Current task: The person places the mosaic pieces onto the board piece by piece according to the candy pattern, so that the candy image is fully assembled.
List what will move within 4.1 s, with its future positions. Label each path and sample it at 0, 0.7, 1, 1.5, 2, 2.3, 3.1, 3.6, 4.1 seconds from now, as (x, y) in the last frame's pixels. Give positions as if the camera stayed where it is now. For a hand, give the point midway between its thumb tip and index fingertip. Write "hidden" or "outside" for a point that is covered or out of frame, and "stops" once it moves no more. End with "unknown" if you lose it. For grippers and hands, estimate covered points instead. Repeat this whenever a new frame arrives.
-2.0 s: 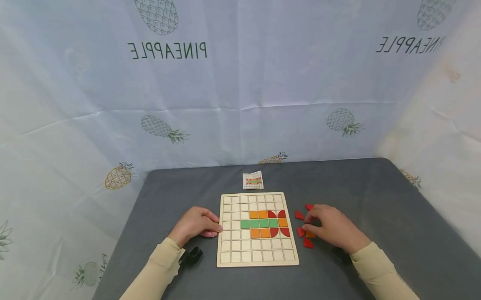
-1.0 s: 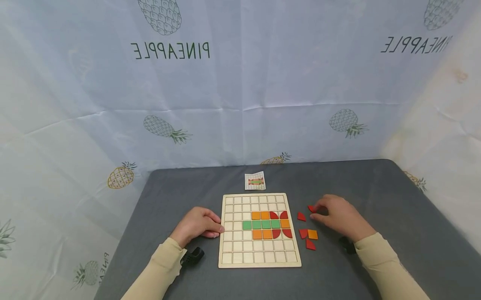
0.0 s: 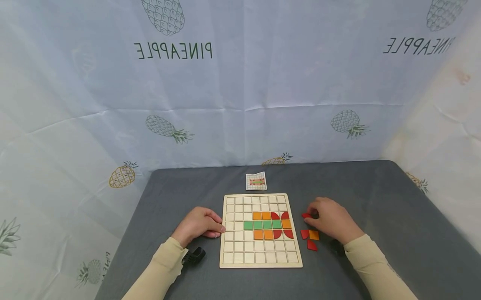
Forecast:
red quarter-circle mosaic piece: (306, 216) (257, 212) (249, 213) stops
right hand: (308, 222) (257, 218) (248, 218) (248, 220) (248, 219) (257, 213) (316, 248) (314, 243) (303, 236)

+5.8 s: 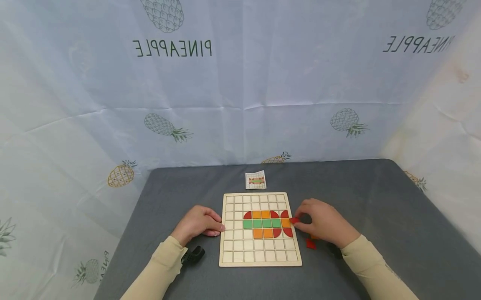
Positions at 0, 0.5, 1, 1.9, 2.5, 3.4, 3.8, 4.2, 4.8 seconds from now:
red quarter-circle mosaic piece: (295, 221) (256, 226) (248, 231) stops
red quarter-circle mosaic piece: (310, 244) (310, 244) (310, 244) (310, 244) (310, 244) (310, 244) (310, 242) (307, 237) (262, 216)
right hand: (296, 228) (258, 234) (250, 238) (250, 238) (254, 233) (306, 235) (312, 251) (307, 244) (260, 223)

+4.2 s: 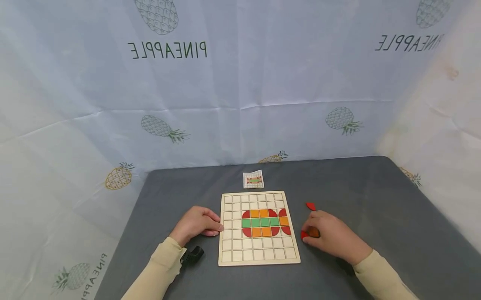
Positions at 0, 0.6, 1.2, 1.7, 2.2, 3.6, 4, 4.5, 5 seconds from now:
red quarter-circle mosaic piece: (304, 235) (259, 215) (237, 213) stops
orange square mosaic piece: (313, 232) (313, 232) (313, 232) (313, 232) (313, 232) (314, 231) (307, 226) (266, 217) (244, 219)
right hand: (304, 242) (257, 222) (237, 219) (235, 218) (237, 219) (317, 240) (309, 233) (269, 222) (245, 224)

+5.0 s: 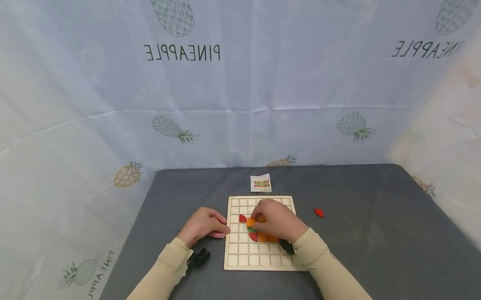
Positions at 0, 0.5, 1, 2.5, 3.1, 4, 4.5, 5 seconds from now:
red quarter-circle mosaic piece: (319, 213) (319, 213) (319, 213) (320, 211) (318, 215) (290, 215) (254, 226) (245, 235)
right hand: (252, 228) (246, 232) (245, 230) (325, 218) (318, 220) (288, 222) (251, 232) (243, 240)

